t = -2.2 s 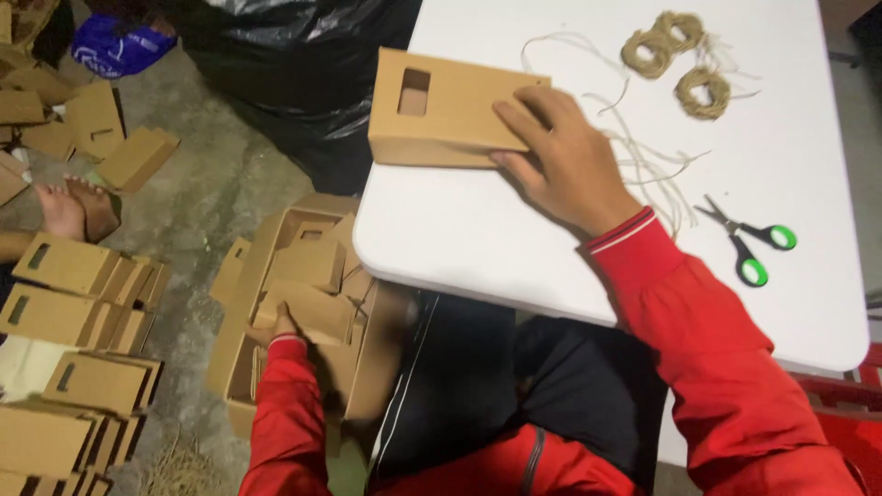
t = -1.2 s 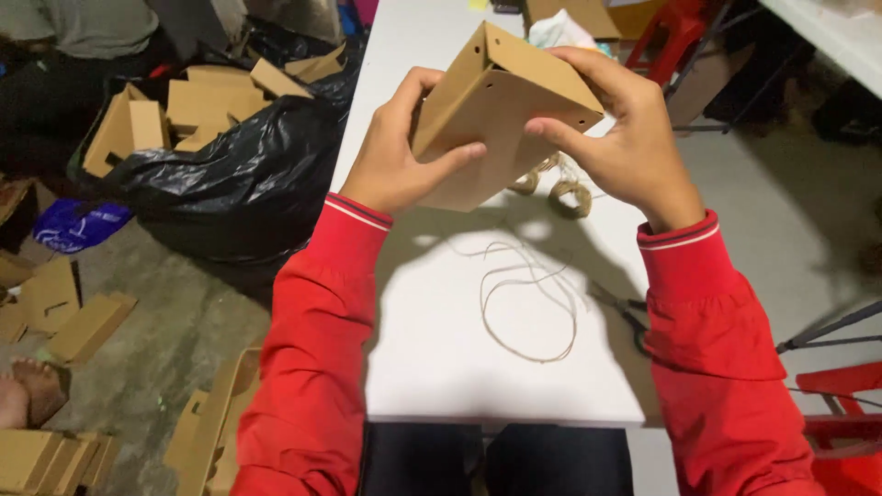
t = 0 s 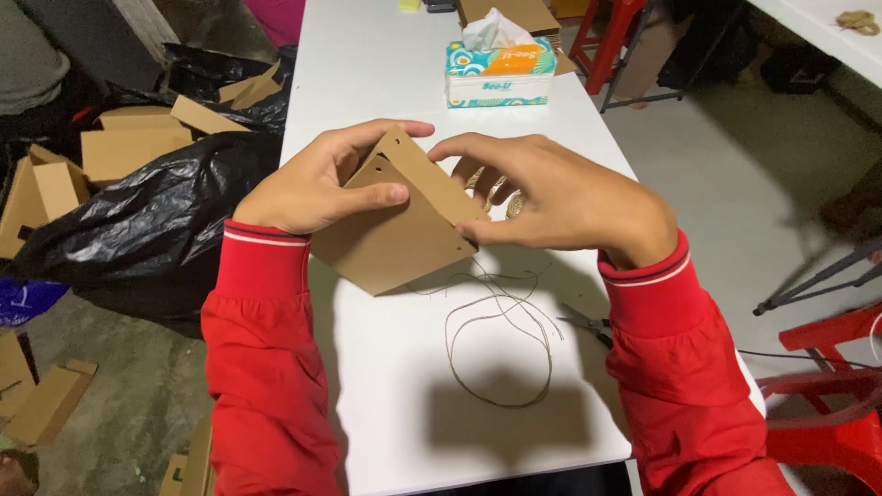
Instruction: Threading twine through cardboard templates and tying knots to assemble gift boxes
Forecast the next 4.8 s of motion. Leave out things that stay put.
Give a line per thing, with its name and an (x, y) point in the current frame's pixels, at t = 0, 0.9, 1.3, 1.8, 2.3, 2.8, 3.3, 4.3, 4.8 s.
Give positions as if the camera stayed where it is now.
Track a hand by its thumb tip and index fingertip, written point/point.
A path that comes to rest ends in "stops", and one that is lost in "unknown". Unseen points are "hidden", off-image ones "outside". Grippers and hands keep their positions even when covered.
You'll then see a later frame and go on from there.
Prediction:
brown cardboard gift box with window: (393, 218) (402, 171) (409, 176) (421, 192) (436, 171) (424, 174) (418, 160) (430, 154) (438, 126)
strand of twine: (496, 292) (496, 292) (496, 292) (496, 292) (496, 292) (496, 292) (496, 292) (496, 292) (471, 288)
left hand: (406, 193)/(432, 136) (356, 84)/(344, 122) (353, 84)/(377, 87) (372, 107)/(380, 98) (390, 97)/(358, 26) (391, 105)/(390, 69) (431, 93)/(360, 23) (444, 117)/(453, 105) (406, 95)/(416, 82)
right hand: (471, 228)/(427, 173) (476, 98)/(455, 81) (486, 93)/(460, 78) (505, 105)/(473, 95) (495, 111)/(483, 49) (463, 123)/(451, 111) (470, 92)/(484, 146) (472, 86)/(470, 79) (517, 61)/(520, 33)

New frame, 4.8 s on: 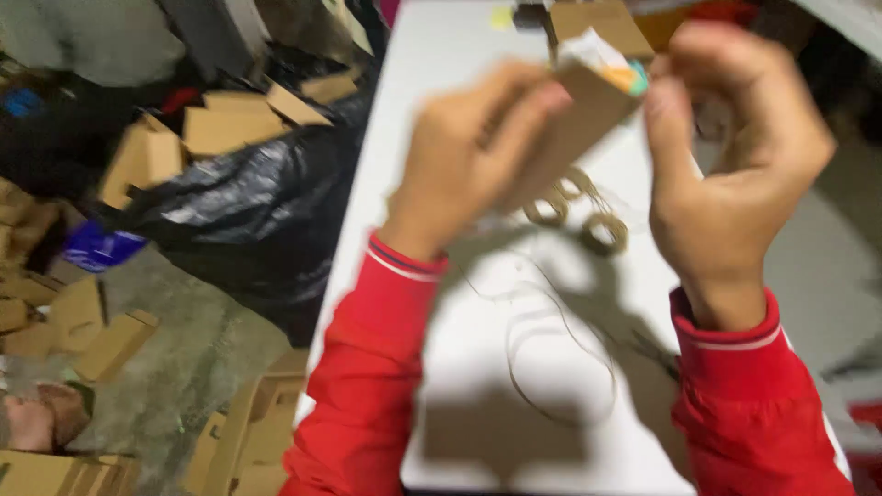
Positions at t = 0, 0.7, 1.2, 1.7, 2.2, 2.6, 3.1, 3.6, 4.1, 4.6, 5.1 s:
brown cardboard gift box with window: (572, 131) (392, 122) (482, 205) (478, 242) (478, 245) (485, 240) (492, 238) (496, 240) (493, 236) (493, 244) (493, 261)
strand of twine: (528, 294) (498, 288) (543, 267) (527, 287) (531, 291) (527, 289) (528, 287) (533, 291) (532, 291) (533, 291) (530, 298)
left hand: (549, 98)/(556, 87) (284, 9)/(284, 52) (446, 157)/(416, 136) (466, 194)/(444, 193) (476, 205)/(448, 197) (436, 213)/(443, 200) (462, 208)/(465, 202) (463, 205)/(470, 188) (457, 202)/(472, 187) (466, 207)/(469, 187) (462, 211)/(461, 206)
right hand: (669, 75)/(678, 49) (519, 255)/(523, 256) (569, 184)/(562, 169) (478, 185)/(483, 191) (481, 192)/(487, 196) (484, 191)/(482, 191) (496, 183)/(503, 180) (497, 182)/(502, 177) (496, 183)/(507, 179) (489, 197)/(503, 183) (481, 219)/(493, 196)

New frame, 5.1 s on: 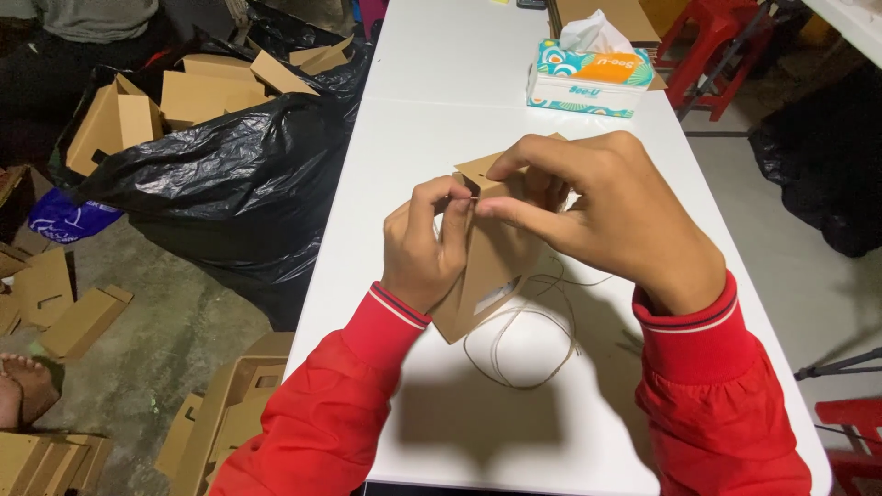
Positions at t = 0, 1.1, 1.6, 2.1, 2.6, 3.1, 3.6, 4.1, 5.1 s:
brown cardboard gift box with window: (492, 255) (479, 261) (499, 244) (500, 231) (488, 228) (485, 251) (478, 246) stops
strand of twine: (531, 296) (496, 282) (494, 260) (484, 260) (476, 254) (479, 251) (470, 243) (474, 239) (465, 238)
left hand: (460, 199)/(460, 194) (500, 218)/(475, 165) (481, 198)/(470, 196) (460, 193)/(454, 217) (435, 202)/(440, 213) (433, 204)/(443, 215) (434, 189)/(443, 184) (432, 185)/(445, 200) (427, 183)/(434, 202)
right hand: (483, 210)/(497, 184) (489, 185)/(498, 191) (508, 187)/(490, 166) (523, 208)/(520, 156) (534, 218)/(520, 175) (523, 218)/(498, 235) (519, 217)/(504, 211) (514, 210)/(514, 214) (548, 158)/(548, 112)

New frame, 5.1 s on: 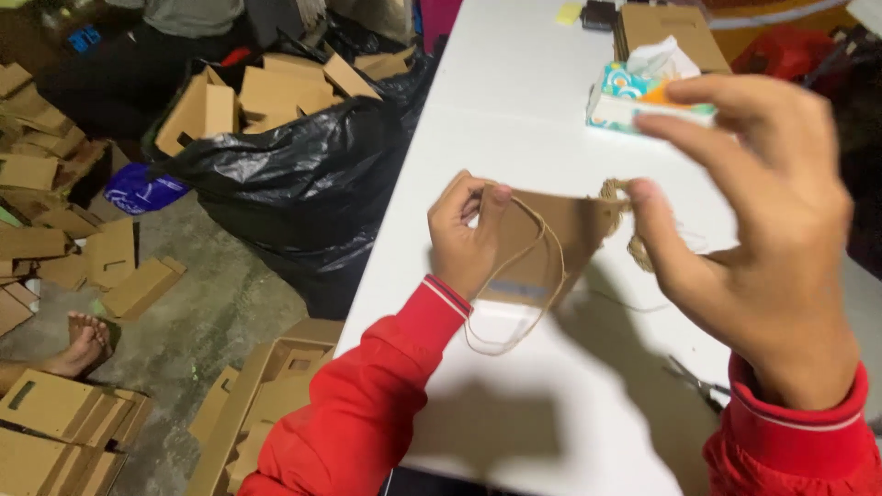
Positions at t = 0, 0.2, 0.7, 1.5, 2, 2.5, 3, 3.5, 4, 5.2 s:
brown cardboard gift box with window: (537, 248) (538, 245) (539, 247) (524, 231) (492, 208) (499, 217) (497, 211) (497, 219) (511, 241) (496, 218)
strand of twine: (531, 241) (533, 242) (535, 248) (539, 262) (525, 259) (527, 250) (528, 264) (551, 235) (536, 273) (531, 269)
strand of twine: hidden hidden (550, 292) (770, 420) (648, 315) (576, 373) stops
left hand: (502, 185)/(502, 204) (503, 185)/(504, 204) (506, 185)/(503, 203) (470, 169)/(471, 195) (431, 150)/(435, 178) (442, 155)/(447, 180) (434, 153)/(433, 188) (437, 153)/(440, 187) (519, 191)/(481, 190) (469, 168)/(455, 184)
right hand: (639, 170)/(645, 127) (668, 260)/(672, 230) (553, 289)/(549, 288) outside/(865, 408) (759, 242)/(744, 236) (543, 376)/(533, 373) (528, 388)/(552, 406) (588, 209)/(617, 155) (561, 199)/(558, 194) (567, 187)/(551, 209)

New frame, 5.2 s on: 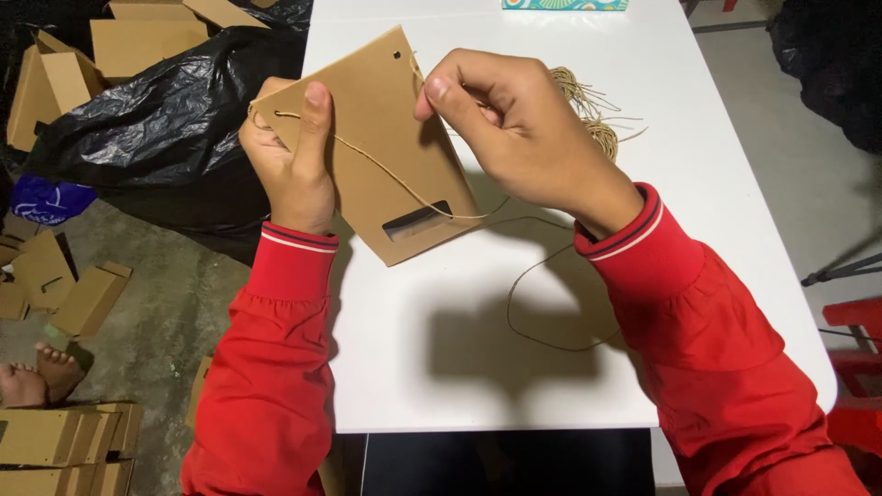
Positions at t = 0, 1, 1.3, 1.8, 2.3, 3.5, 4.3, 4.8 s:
brown cardboard gift box with window: (379, 149) (386, 157) (386, 158) (388, 160) (388, 161) (387, 163) (411, 183) (422, 207)
strand of twine: (427, 204) (436, 219) (438, 221) (435, 225) (438, 222) (437, 198) (448, 233) (496, 206)
left hand: (317, 89)/(316, 115) (330, 95)/(326, 126) (329, 95)/(325, 124) (332, 97)/(329, 123) (331, 98)/(327, 126) (342, 98)/(336, 128) (382, 124)/(377, 141) (380, 172)/(405, 167)
right hand: (433, 87)/(427, 122) (430, 94)/(436, 138) (429, 99)/(444, 143) (425, 98)/(436, 144) (442, 86)/(445, 124) (444, 89)/(472, 128) (456, 63)/(469, 124) (488, 121)/(506, 151)

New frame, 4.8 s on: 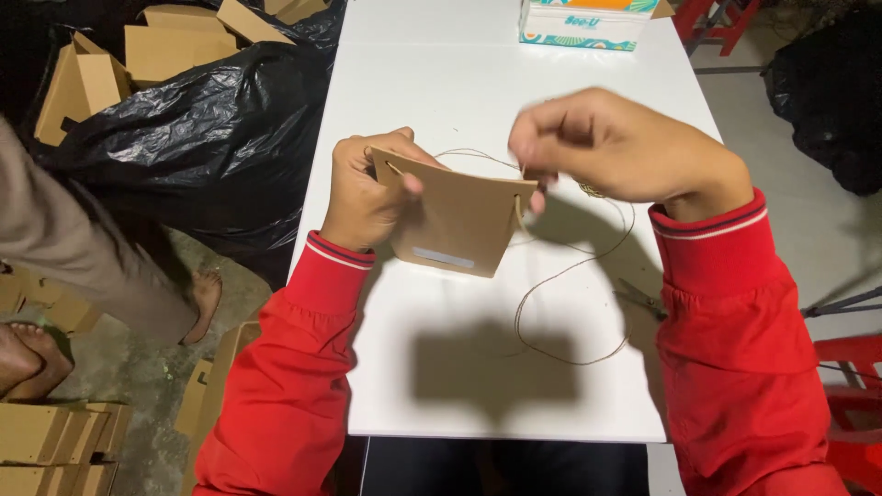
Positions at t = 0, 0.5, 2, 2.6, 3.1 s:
brown cardboard gift box with window: (452, 218) (442, 253) (442, 221) (458, 184) (454, 183)
strand of twine: (521, 220) (466, 271) (427, 190) (466, 170) (458, 152)
left hand: (420, 183)/(436, 180) (403, 154)/(428, 200) (447, 89)/(451, 104) (301, 49)/(441, 24) (406, 119)/(401, 50)
right hand: (518, 143)/(532, 171) outside/(697, 7) (445, 136)/(461, 118) (481, 113)/(493, 105) (477, 109)/(487, 93)

